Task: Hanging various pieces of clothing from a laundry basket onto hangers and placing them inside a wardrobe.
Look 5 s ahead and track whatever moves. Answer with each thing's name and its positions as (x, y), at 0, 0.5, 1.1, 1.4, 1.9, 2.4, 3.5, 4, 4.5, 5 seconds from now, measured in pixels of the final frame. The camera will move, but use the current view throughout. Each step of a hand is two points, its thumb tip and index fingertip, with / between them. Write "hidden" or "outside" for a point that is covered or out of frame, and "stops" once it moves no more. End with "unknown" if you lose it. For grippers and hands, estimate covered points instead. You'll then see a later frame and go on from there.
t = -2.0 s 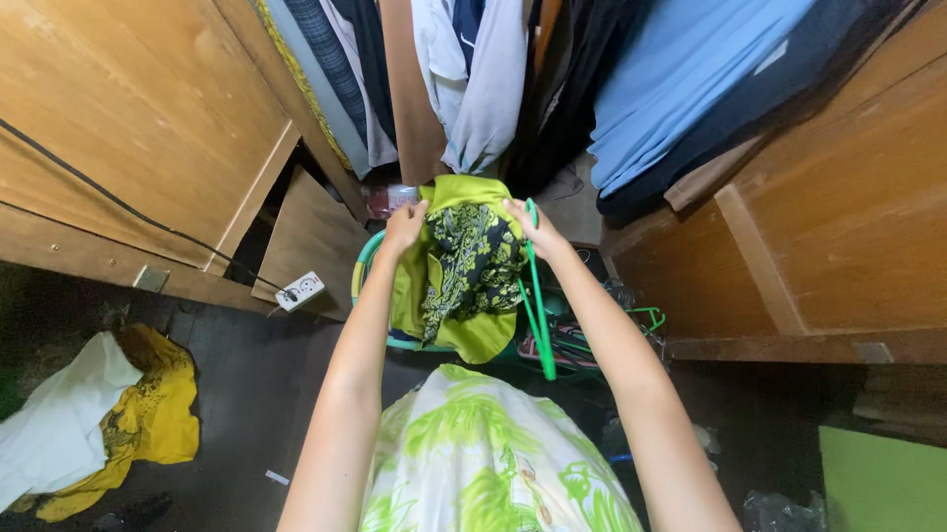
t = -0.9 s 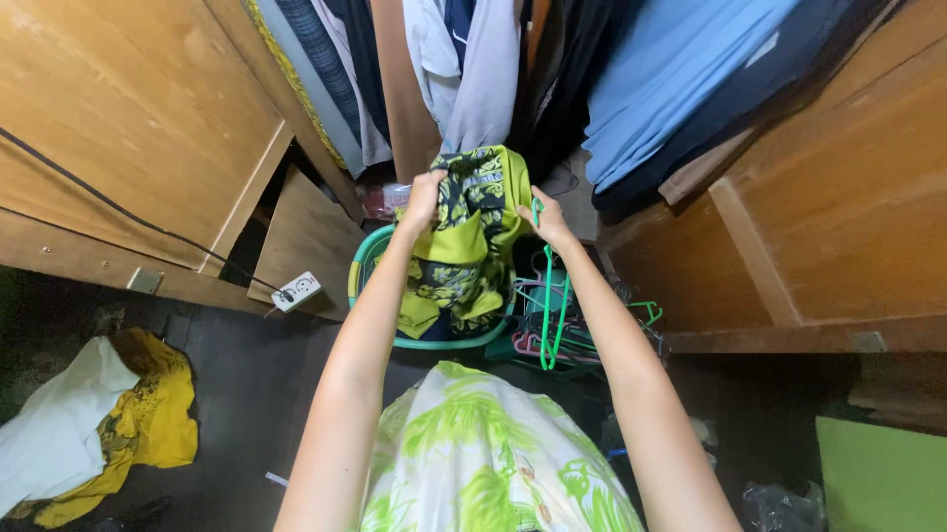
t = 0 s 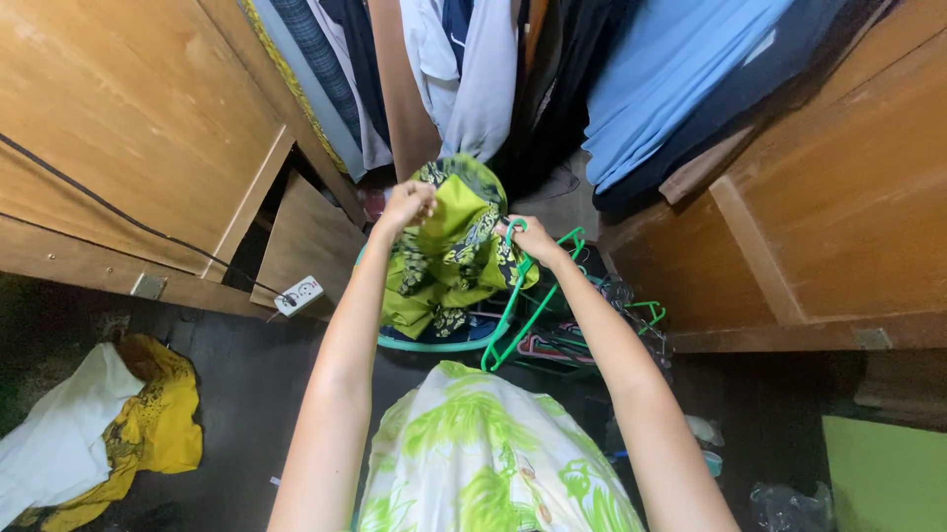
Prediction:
lime green dress with black floral panels: (451, 251) (460, 267) (462, 266) (456, 262) (454, 261) (454, 259) (462, 271) (458, 269) (457, 273) (466, 266)
green plastic hanger: (528, 293) (531, 301) (534, 300) (530, 266) (551, 217) (546, 212) (524, 195) (527, 216) (527, 217) (536, 172)
left hand: (432, 189)/(433, 195) (466, 241)/(467, 233) (451, 188)/(458, 193) (457, 189)/(453, 203) (450, 184)/(445, 197) (432, 177)/(433, 185) (462, 204)/(450, 192) (458, 194)/(452, 193) (458, 212)/(437, 196) (465, 189)/(461, 186)
right hand: (494, 226)/(508, 235) (501, 219)/(506, 228) (504, 221)/(515, 244) (579, 177)/(549, 203) (605, 178)/(581, 182) (604, 180)/(583, 184) (617, 173)/(601, 174) (566, 162)/(564, 174) (543, 197)/(543, 205) (594, 163)/(568, 184)

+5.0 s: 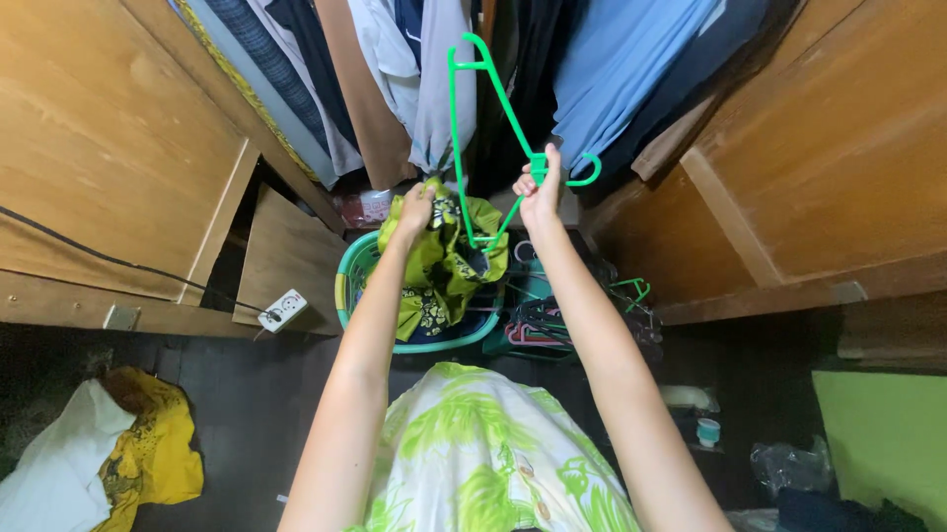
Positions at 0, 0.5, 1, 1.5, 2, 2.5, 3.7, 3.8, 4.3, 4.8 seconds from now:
lime green dress with black floral panels: (444, 262) (442, 243) (437, 241) (438, 244) (439, 240) (448, 235) (447, 222) (447, 216) (451, 203) (445, 200)
green plastic hanger: (499, 160) (486, 178) (490, 183) (487, 198) (482, 196) (494, 183) (485, 147) (491, 135) (527, 120) (537, 119)
left hand: (433, 184)/(429, 181) (410, 145)/(418, 152) (390, 134)/(404, 145) (401, 173)/(405, 162) (401, 163)/(388, 156) (419, 149)/(402, 143) (352, 155)/(351, 128) (353, 171)/(351, 139) (383, 189)/(377, 175) (372, 144)/(369, 141)
right hand: (556, 144)/(533, 169) (524, 167)/(512, 191) (516, 166)/(513, 186) (504, 180)/(506, 199) (479, 181)/(496, 198) (494, 164)/(502, 181) (471, 143)/(498, 151) (477, 129)/(489, 139) (517, 103)/(525, 124) (529, 105)/(546, 133)

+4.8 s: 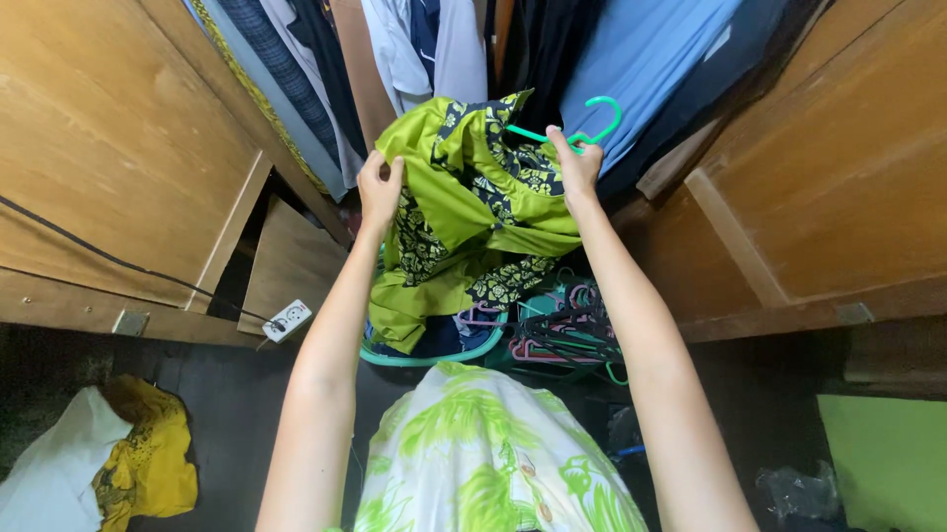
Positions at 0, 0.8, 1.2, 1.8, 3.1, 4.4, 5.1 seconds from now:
lime green dress with black floral panels: (466, 214) (463, 230) (467, 224) (467, 229) (477, 230) (478, 227) (474, 222)
green plastic hanger: (559, 140) (536, 160) (551, 155) (530, 158) (536, 159) (554, 157) (569, 146)
left hand: (400, 157)/(397, 154) (406, 141)/(407, 142) (389, 155)/(392, 140) (397, 145)/(393, 166) (424, 159)/(407, 158) (381, 154)/(395, 171) (369, 166)/(362, 175)
right hand: (552, 127)/(567, 155) (524, 148)/(541, 169) (543, 138)/(561, 162) (517, 148)/(537, 165) (522, 146)/(544, 168) (545, 139)/(562, 164) (560, 132)/(571, 156)

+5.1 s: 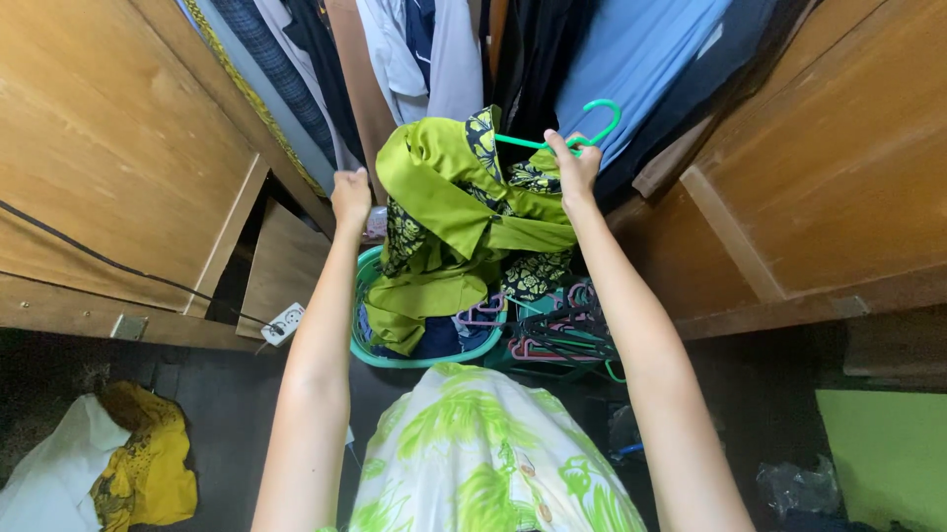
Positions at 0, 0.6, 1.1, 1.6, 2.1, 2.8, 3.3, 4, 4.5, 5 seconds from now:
lime green dress with black floral panels: (466, 222) (475, 229) (477, 230) (476, 230) (473, 236) (451, 219) (454, 220) (454, 226) (474, 218) (504, 179)
green plastic hanger: (559, 145) (538, 153) (529, 157) (515, 167) (510, 161) (456, 123) (465, 126) (490, 128) (545, 118) (676, 77)
left hand: (361, 168)/(354, 177) (416, 184)/(389, 169) (402, 180)/(392, 178) (400, 156)/(388, 156) (417, 186)/(409, 176) (396, 161)/(382, 163) (397, 158)/(386, 158) (416, 142)/(402, 132) (442, 139)/(412, 79) (434, 149)/(412, 106)
right hand: (550, 131)/(562, 155) (524, 138)/(542, 163) (517, 146)/(537, 166) (497, 160)/(522, 175) (493, 155)/(522, 170) (567, 170)/(572, 176) (554, 180)/(563, 192) (539, 180)/(552, 181) (587, 181)/(589, 168) (640, 156)/(629, 177)

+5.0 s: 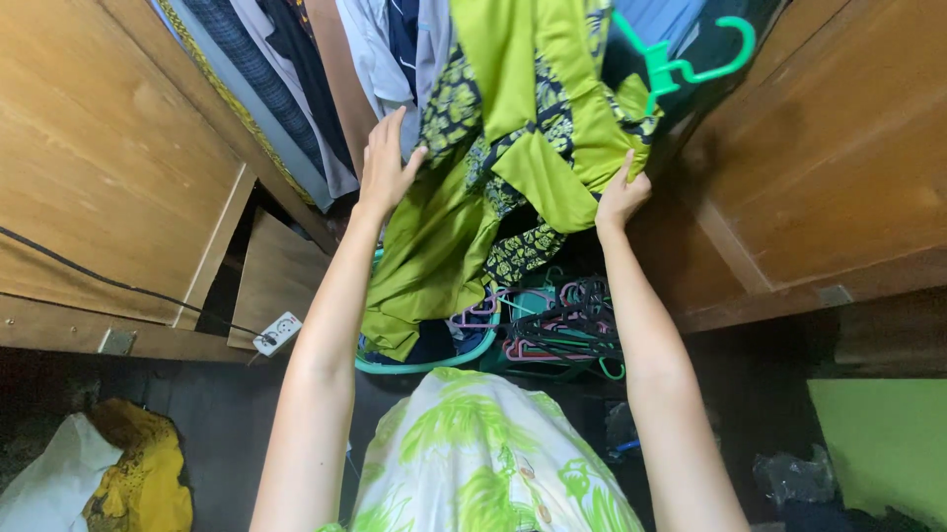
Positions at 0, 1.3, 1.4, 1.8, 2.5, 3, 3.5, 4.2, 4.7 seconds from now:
lime green dress with black floral panels: (496, 177) (528, 204) (535, 205) (542, 208) (559, 191) (544, 186) (556, 165) (582, 104) (580, 83)
green plastic hanger: (663, 69) (620, 8) (622, 7) (607, 19) (591, 37) (577, 48) (615, 4) outside outside
left hand: (424, 150)/(400, 107) (448, 160)/(435, 136) (451, 162)/(441, 140) (476, 150)/(467, 131) (508, 122)/(502, 109) (518, 130)/(509, 113) (524, 103)/(527, 62) (555, 15)/outside (545, 17)/outside
right hand: (631, 150)/(620, 171) (600, 88)/(597, 85) (602, 91)/(599, 92) (598, 107)/(596, 106) (591, 112)/(592, 115) (581, 118)/(586, 128) (602, 101)/(602, 110) (624, 19)/(620, 35) outside

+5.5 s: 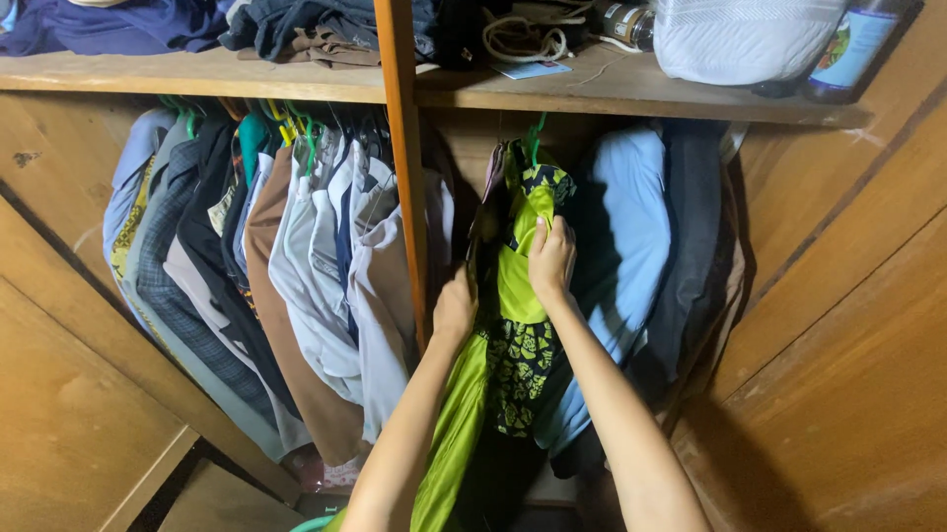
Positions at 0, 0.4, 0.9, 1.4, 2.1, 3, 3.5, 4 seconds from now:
lime green dress with black floral panels: (506, 332) (504, 335) (504, 333) (494, 346) (479, 369) (480, 383) (493, 378) (499, 361)
left hand: (471, 286)/(462, 264) (470, 295)/(457, 280) (466, 317)/(455, 322) (465, 372)/(457, 366) (449, 467)/(425, 431) (463, 485)/(459, 470) (413, 486)/(401, 475) (468, 407)/(456, 384)
right hand: (540, 217)/(546, 227) (533, 219)/(546, 225) (523, 276)/(543, 274) (502, 337)/(527, 327) (478, 424)/(495, 420) (478, 434)/(475, 433) (492, 423)/(485, 422) (488, 444)/(502, 437)

